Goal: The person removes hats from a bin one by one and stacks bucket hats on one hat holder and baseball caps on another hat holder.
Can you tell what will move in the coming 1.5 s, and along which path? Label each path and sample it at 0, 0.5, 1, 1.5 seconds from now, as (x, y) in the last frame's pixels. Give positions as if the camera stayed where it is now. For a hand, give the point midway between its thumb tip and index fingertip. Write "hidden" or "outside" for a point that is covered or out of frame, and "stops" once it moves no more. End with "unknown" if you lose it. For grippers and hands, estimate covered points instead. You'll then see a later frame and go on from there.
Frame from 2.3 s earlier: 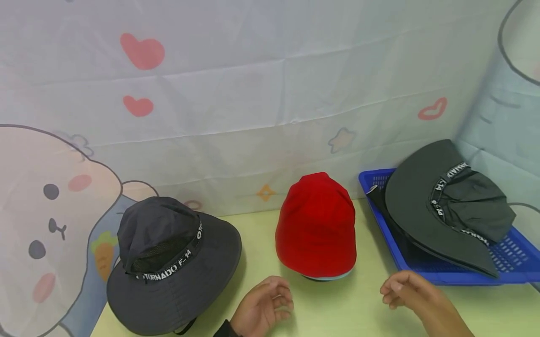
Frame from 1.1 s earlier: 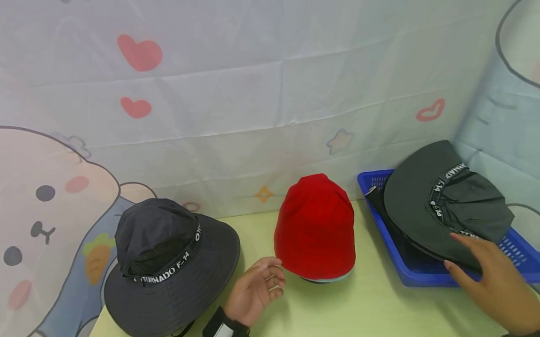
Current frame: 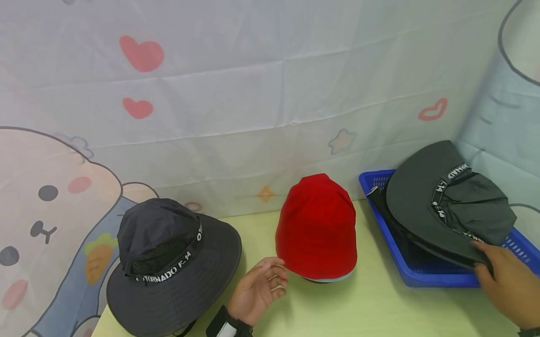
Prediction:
right hand: (470, 243) (466, 240) (457, 238) (468, 228)

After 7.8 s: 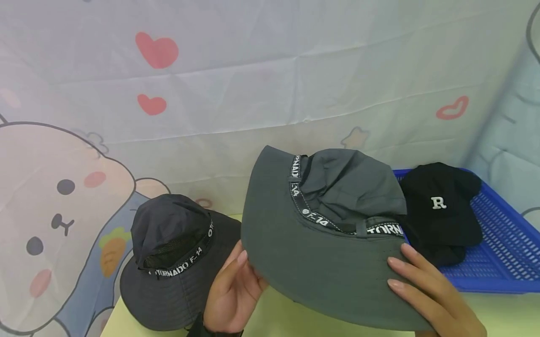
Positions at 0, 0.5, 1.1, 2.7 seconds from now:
gray bucket hat with lettered band: (331, 225) (307, 227) (289, 225) (275, 227)
left hand: (259, 233) (252, 229) (231, 224) (215, 224)
right hand: (397, 295) (358, 307) (355, 292) unknown

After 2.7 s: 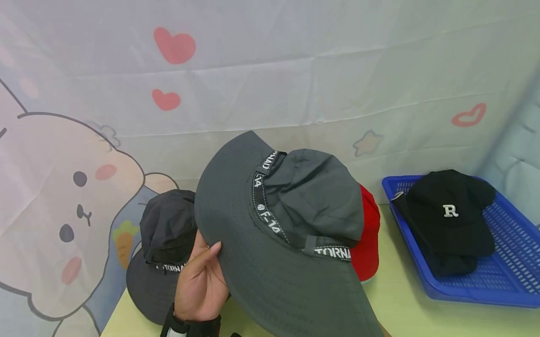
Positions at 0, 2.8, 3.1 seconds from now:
gray bucket hat with lettered band: (283, 227) (243, 228) hidden
left hand: (223, 222) (181, 227) unknown

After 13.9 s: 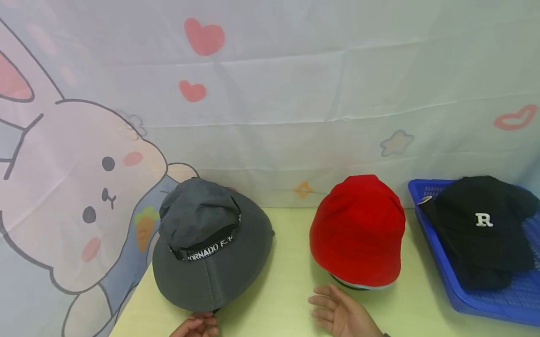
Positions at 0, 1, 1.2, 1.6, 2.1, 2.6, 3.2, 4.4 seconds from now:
left hand: (218, 306) (244, 298) (252, 297) (265, 291) (277, 287) (292, 268) (302, 252) (298, 230)
right hand: (327, 278) (333, 293) (337, 293) (343, 293) (356, 291) (380, 274) (409, 243) (475, 195)

